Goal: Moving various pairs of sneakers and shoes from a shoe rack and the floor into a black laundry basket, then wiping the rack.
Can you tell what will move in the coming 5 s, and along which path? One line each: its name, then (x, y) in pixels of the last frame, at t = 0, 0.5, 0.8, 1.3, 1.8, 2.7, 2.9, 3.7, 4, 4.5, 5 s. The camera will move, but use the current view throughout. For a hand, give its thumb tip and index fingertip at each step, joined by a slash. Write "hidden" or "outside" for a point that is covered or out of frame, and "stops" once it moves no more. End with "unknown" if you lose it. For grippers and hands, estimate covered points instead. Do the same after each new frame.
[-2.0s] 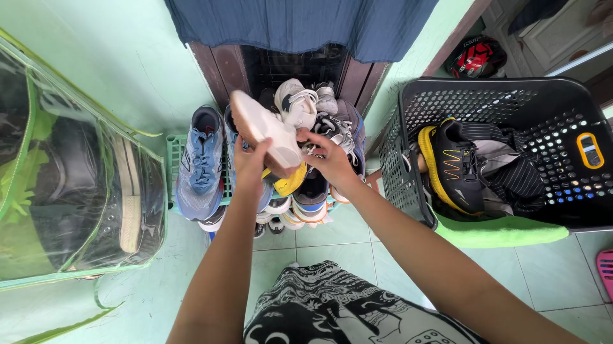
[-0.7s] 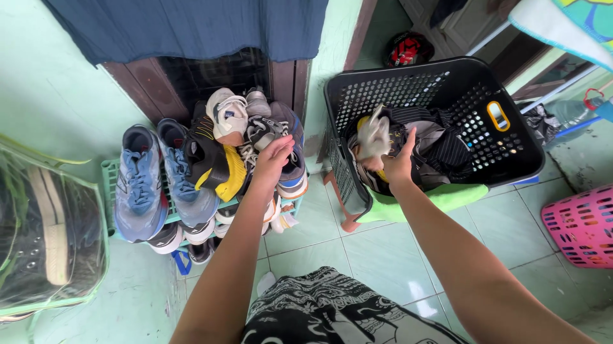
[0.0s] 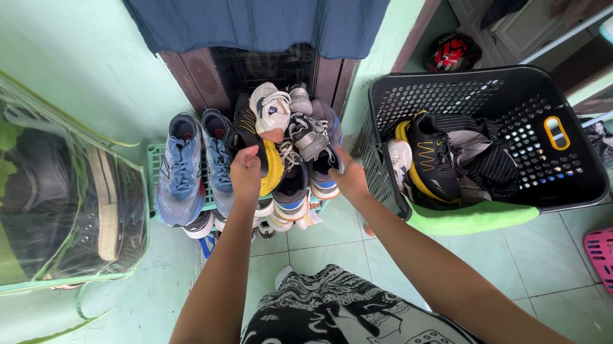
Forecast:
small white sneaker: (399, 161) (399, 161) (399, 161) (399, 161) (399, 161) (399, 161) (405, 174) (405, 174) (397, 184) (446, 142) (473, 136)
small white sneaker: (271, 111) (271, 111) (271, 111) (277, 118) (258, 118) (313, 103) (372, 99) (395, 117) (398, 114) (427, 106) (437, 128)
left hand: (256, 158)/(255, 147) (269, 172)/(263, 150) (268, 166)/(261, 143) (263, 161)/(257, 145) (264, 159)/(258, 130) (307, 142)/(292, 134) (347, 137)/(337, 126) (366, 154)/(352, 146) (368, 154)/(354, 147) (390, 155)/(382, 142) (399, 168)/(401, 154)
right hand: (331, 172)/(338, 146) (308, 169)/(313, 137) (292, 155)/(294, 112) (294, 150)/(296, 129) (283, 153)/(282, 133) (412, 141)/(411, 130) (403, 175)/(401, 160) (400, 203)/(389, 173) (379, 195)/(386, 181) (453, 140)/(450, 133) (469, 119)/(459, 124)

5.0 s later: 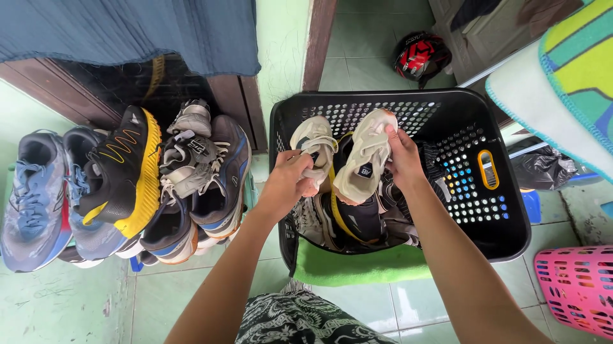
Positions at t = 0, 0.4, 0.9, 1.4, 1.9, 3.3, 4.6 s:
small white sneaker: (366, 157) (356, 170) (347, 155) (345, 153) (336, 147) (337, 143) (331, 154)
small white sneaker: (313, 151) (324, 169) (302, 142) (311, 150) (303, 152) (305, 135) (300, 141)
black and yellow sneaker: (356, 212) (356, 212) (356, 212) (356, 212) (356, 212) (359, 195) (381, 154)
left hand: (308, 182)/(309, 166) (328, 187)/(341, 152) (319, 180)/(335, 150) (315, 164)/(312, 151) (310, 167)/(308, 130) (321, 157)/(320, 146) (320, 167)/(320, 158)
right hand: (389, 127)/(382, 131) (369, 141)/(362, 154) (364, 155)/(361, 138) (371, 157)/(362, 150) (356, 155)/(346, 145) (353, 184)/(368, 148) (371, 168)/(391, 157)

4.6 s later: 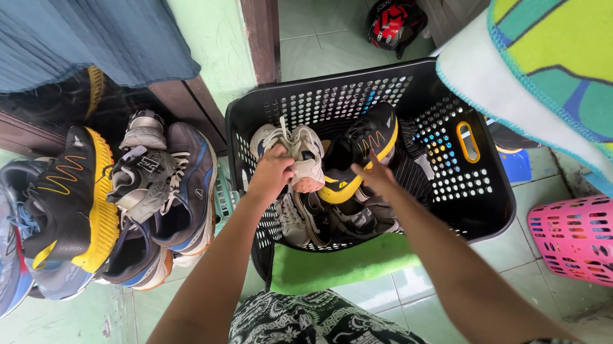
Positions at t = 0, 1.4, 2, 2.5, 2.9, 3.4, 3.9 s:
small white sneaker: (306, 159) (304, 173) (297, 179) stops
small white sneaker: (270, 148) (271, 154) (263, 161) stops
black and yellow sneaker: (359, 153) (398, 159) (390, 167) (387, 171) stops
black and yellow sneaker: (77, 199) (77, 199) (77, 199) (77, 199) (69, 186) (53, 172) (42, 163)
left hand: (293, 175)/(293, 165) (300, 190)/(297, 161) (276, 184)/(275, 162) (118, 214)/(112, 195) (49, 238)/(17, 209) (21, 209)/outside outside
right hand: (351, 168)/(372, 153) (431, 170)/(435, 171) (408, 167)/(416, 155) (219, 188)/(216, 168) (113, 213)/(101, 184) (107, 196)/(117, 165) (40, 194)/(64, 165)

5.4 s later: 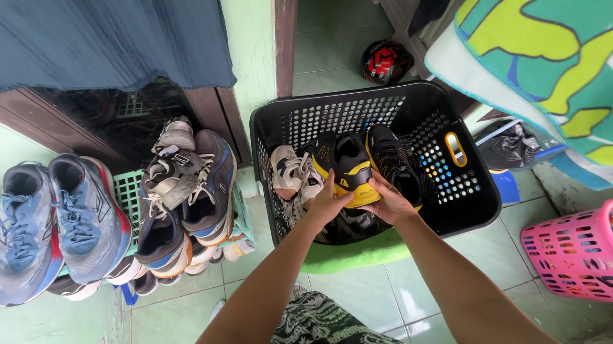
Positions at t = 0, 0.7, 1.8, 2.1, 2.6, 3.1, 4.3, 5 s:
black and yellow sneaker: (345, 169) (351, 183) (339, 186) stops
small grey and black sneaker: (173, 177) (173, 177) (173, 177) (159, 176) (152, 174) (109, 171) (92, 179) (124, 185)
small grey and black sneaker: (175, 136) (175, 136) (175, 136) (175, 136) (158, 134) (170, 134) (144, 143) (158, 153)
left hand: (353, 195)/(329, 172) (339, 195)/(329, 178) (183, 190)/(179, 177) (140, 194)/(110, 169) (131, 187)/(116, 180) (91, 196)/(75, 185) (90, 194)/(72, 191) (130, 205)/(111, 197)
right hand: (371, 178)/(367, 169) (352, 196)/(368, 176) (258, 174)/(257, 149) (163, 181)/(155, 150) (166, 148)/(167, 119) (165, 135)/(181, 107) (155, 166)/(153, 154) (172, 185)/(170, 173)

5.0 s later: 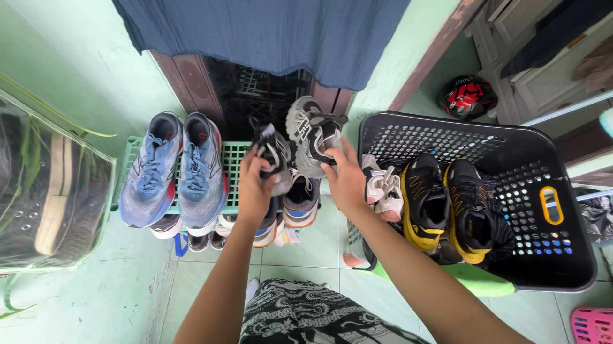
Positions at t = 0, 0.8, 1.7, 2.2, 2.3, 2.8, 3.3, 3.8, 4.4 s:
small grey and black sneaker: (273, 158) (285, 182) (287, 191) (286, 166) (288, 156) (317, 144) (440, 159) (473, 165) (421, 183)
small grey and black sneaker: (313, 136) (292, 130) (280, 144) (238, 146) (226, 145) (276, 141) (390, 155) (427, 157) (386, 171)
left hand: (276, 177)/(266, 166) (297, 158)/(283, 163) (270, 162)/(269, 160) (231, 166)/(233, 161) (222, 168)/(218, 165) (265, 164)/(256, 156) (383, 176)/(370, 163) (428, 168)/(412, 160) (390, 197)/(385, 177)
right hand: (324, 167)/(328, 155) (307, 173)/(309, 161) (286, 203)/(298, 171) (285, 199)/(294, 176) (288, 191)/(300, 172) (317, 181)/(329, 171) (429, 193)/(448, 189) (467, 193)/(480, 183) (434, 203)/(430, 176)

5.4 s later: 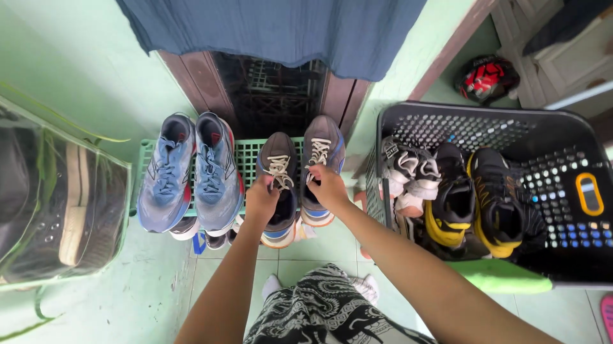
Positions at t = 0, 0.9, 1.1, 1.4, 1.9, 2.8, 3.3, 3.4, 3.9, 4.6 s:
navy-grey sneaker with white laces: (278, 188) (275, 186) (278, 175) (311, 156) (396, 163) (505, 177) (521, 170) (527, 170) (542, 183) (528, 187)
navy-grey sneaker with white laces: (322, 168) (313, 167) (322, 158) (360, 143) (453, 146) (557, 167) (565, 165) (566, 165) (577, 170) (568, 179)
left hand: (274, 188)/(271, 180) (257, 196)/(256, 182) (258, 182)/(257, 167) (291, 160)/(287, 141) (374, 165)/(371, 154) (484, 178)/(480, 164) (507, 170)/(504, 158) (515, 169)/(510, 166) (530, 181)/(525, 180) (524, 194)/(518, 181)
right hand: (310, 182)/(311, 165) (307, 215)/(309, 203) (313, 210)/(315, 195) (346, 194)/(349, 175) (434, 209)/(438, 186) (530, 219)/(539, 199) (545, 209)/(556, 192) (549, 208)/(561, 191) (571, 218)/(578, 199) (572, 230)/(574, 201)

